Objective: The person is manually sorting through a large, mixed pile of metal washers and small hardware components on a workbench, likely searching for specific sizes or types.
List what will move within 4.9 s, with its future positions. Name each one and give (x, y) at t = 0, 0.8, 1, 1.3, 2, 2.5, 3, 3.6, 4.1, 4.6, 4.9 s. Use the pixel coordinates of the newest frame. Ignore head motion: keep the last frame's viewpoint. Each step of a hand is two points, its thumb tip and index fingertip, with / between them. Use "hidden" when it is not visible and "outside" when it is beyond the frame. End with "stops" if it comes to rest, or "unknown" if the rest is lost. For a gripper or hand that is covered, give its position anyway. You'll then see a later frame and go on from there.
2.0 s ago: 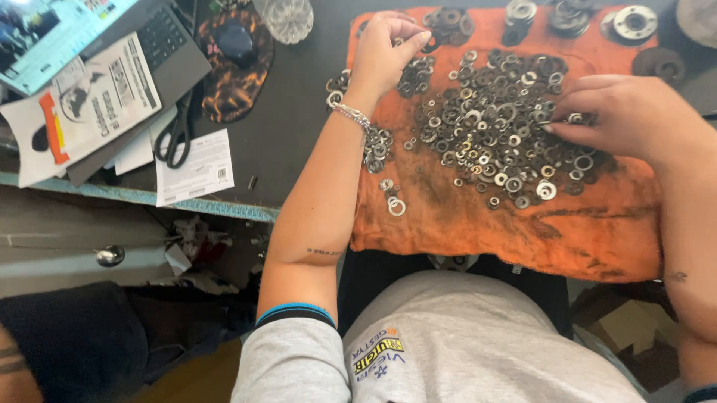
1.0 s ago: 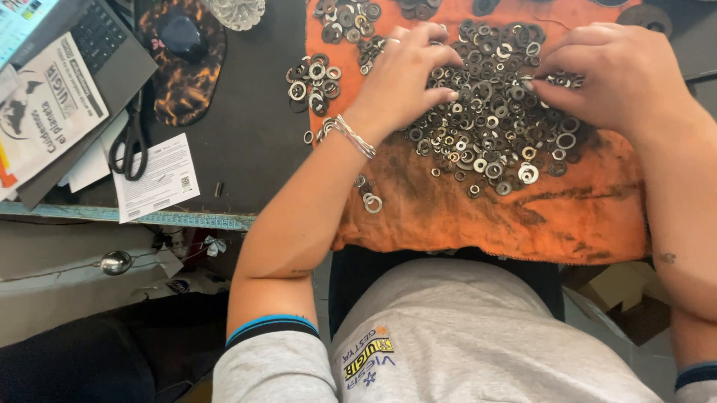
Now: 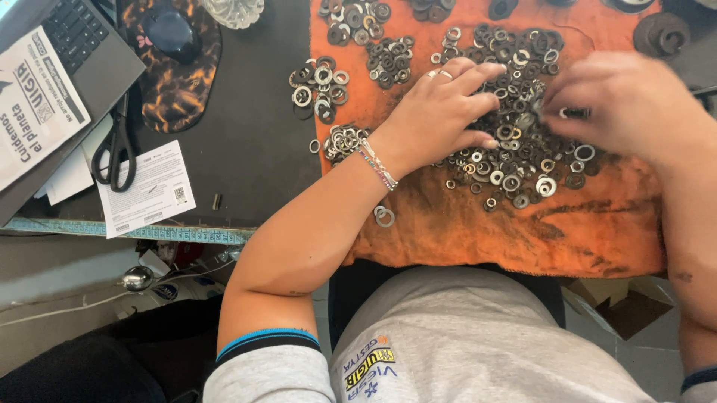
left hand: (489, 148)/(487, 109) (470, 114)/(479, 84) (468, 116)/(477, 87) (468, 116)/(478, 87) (467, 117)/(477, 89) (494, 157)/(503, 132) (460, 109)/(473, 78) (461, 143)/(461, 108) (471, 103)/(462, 88) (429, 117)/(427, 93) (455, 132)/(469, 91)
right hand: (543, 122)/(551, 110) (581, 110)/(592, 109) (601, 141)/(595, 137) (550, 121)/(547, 115) (527, 134)/(529, 128) (537, 127)/(542, 119) (524, 129)/(532, 120) (532, 109)/(544, 105) (517, 126)/(528, 117) (529, 100)/(541, 96) (510, 138)/(525, 129)

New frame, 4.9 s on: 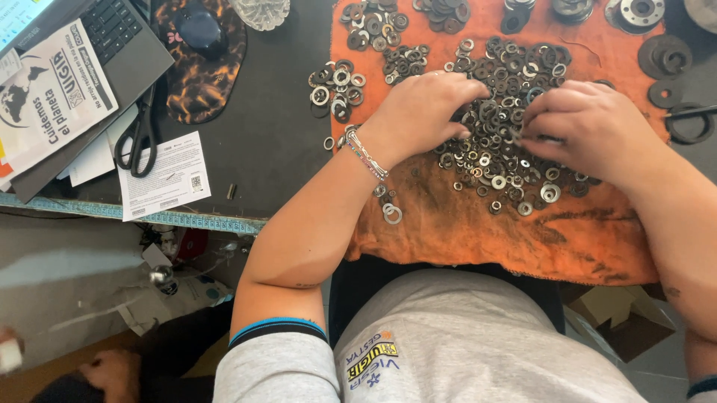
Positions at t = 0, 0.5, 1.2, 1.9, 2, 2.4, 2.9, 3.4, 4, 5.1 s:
left hand: (465, 137)/(480, 99) (487, 151)/(518, 108) (475, 109)/(501, 71) (459, 85)/(479, 25) (460, 86)/(476, 25) (453, 85)/(490, 38) (457, 84)/(494, 24) (395, 34)/(393, 7) (399, 94)/(407, 77) (460, 124)/(493, 73)
right hand: (518, 145)/(533, 138) (537, 126)/(545, 119) (543, 150)/(548, 144) (547, 115)/(556, 113) (547, 115)/(556, 114) (545, 116)/(555, 112) (546, 117)/(555, 114) (542, 120)/(554, 115) (541, 120)/(552, 114) (531, 138)/(536, 132)

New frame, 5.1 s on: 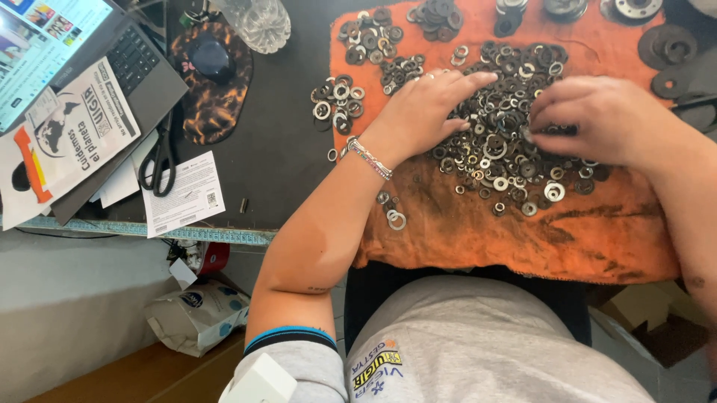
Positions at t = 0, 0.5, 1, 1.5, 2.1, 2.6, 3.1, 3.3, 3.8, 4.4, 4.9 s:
left hand: (462, 127)/(489, 75) (461, 107)/(484, 75) (447, 114)/(478, 87) (445, 113)/(475, 83) (427, 70)/(434, 40) (392, 64)/(402, 35) (388, 63)/(400, 35) (394, 66)/(402, 39) (452, 107)/(475, 66) (458, 100)/(493, 82) (452, 124)/(498, 94)
right hand: (533, 137)/(539, 130) (540, 131)/(544, 128) (540, 132)/(546, 126) (543, 133)/(548, 127) (542, 132)/(547, 124) (542, 130)/(549, 123) (545, 128)/(554, 118) (545, 126)/(555, 117) (552, 98)/(563, 98) (556, 90)/(570, 91) (554, 98)/(565, 97)

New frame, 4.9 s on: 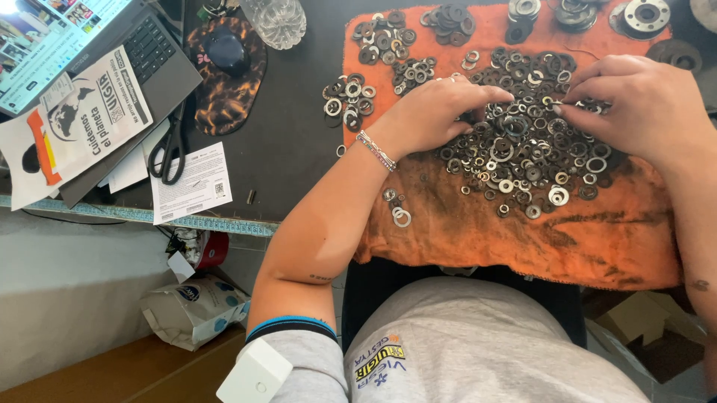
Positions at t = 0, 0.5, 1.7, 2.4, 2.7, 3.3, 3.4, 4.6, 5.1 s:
left hand: (462, 126)/(508, 98) (484, 129)/(522, 79) (472, 99)/(501, 74) (471, 98)/(498, 80) (467, 102)/(495, 82) (468, 104)/(496, 81) (468, 105)/(495, 81) (469, 108)/(494, 85) (470, 108)/(495, 89)
right hand: (562, 105)/(573, 104) (571, 90)/(584, 91) (554, 129)/(559, 124) (547, 149)/(554, 142) (571, 117)/(582, 112) (624, 104)/(646, 101) (623, 112)/(642, 108) (520, 155)/(529, 144) (536, 143)/(549, 133)

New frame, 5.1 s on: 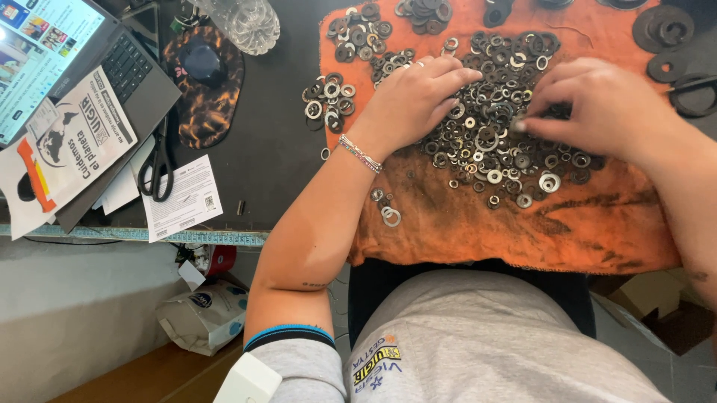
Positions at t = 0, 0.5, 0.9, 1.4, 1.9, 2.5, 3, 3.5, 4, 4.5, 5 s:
left hand: (451, 97)/(474, 75) (451, 99)/(473, 77) (453, 97)/(474, 80) (448, 82)/(461, 79) (441, 57)/(459, 23) (440, 65)/(459, 31) (448, 81)/(468, 50) (459, 101)/(479, 72) (458, 102)/(478, 76) (464, 124)/(479, 98) (448, 105)/(446, 93)
right hand: (522, 127)/(536, 115) (494, 132)/(505, 121) (516, 115)/(529, 106) (522, 139)/(530, 130) (518, 84)/(527, 82) (528, 112)/(532, 105) (539, 107)/(547, 102) (521, 116)/(533, 107) (505, 117)/(516, 110) (532, 84)/(544, 78) (503, 136)/(511, 128)

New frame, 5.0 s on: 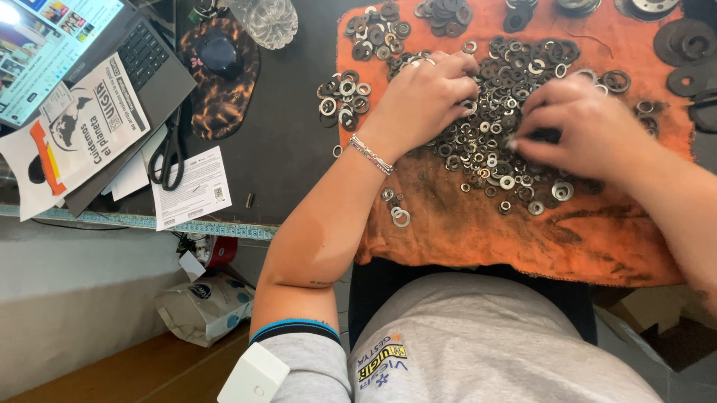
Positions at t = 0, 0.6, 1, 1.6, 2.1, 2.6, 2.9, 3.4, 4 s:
small silver washer: hidden hidden hidden hidden hidden (416, 53) (404, 67) (408, 92) (408, 92)
left hand: (463, 109)/(463, 97) (482, 135)/(481, 117) (481, 111)/(471, 104) (467, 121)/(469, 114) (471, 109)/(464, 102) (414, 50)/(410, 52) (404, 63)/(397, 63) (403, 45)/(407, 36) (487, 113)/(491, 116)
right hand: (517, 143)/(525, 135) (539, 115)/(549, 111) (540, 117)/(548, 111) (540, 117)/(549, 111) (537, 121)/(546, 111) stops

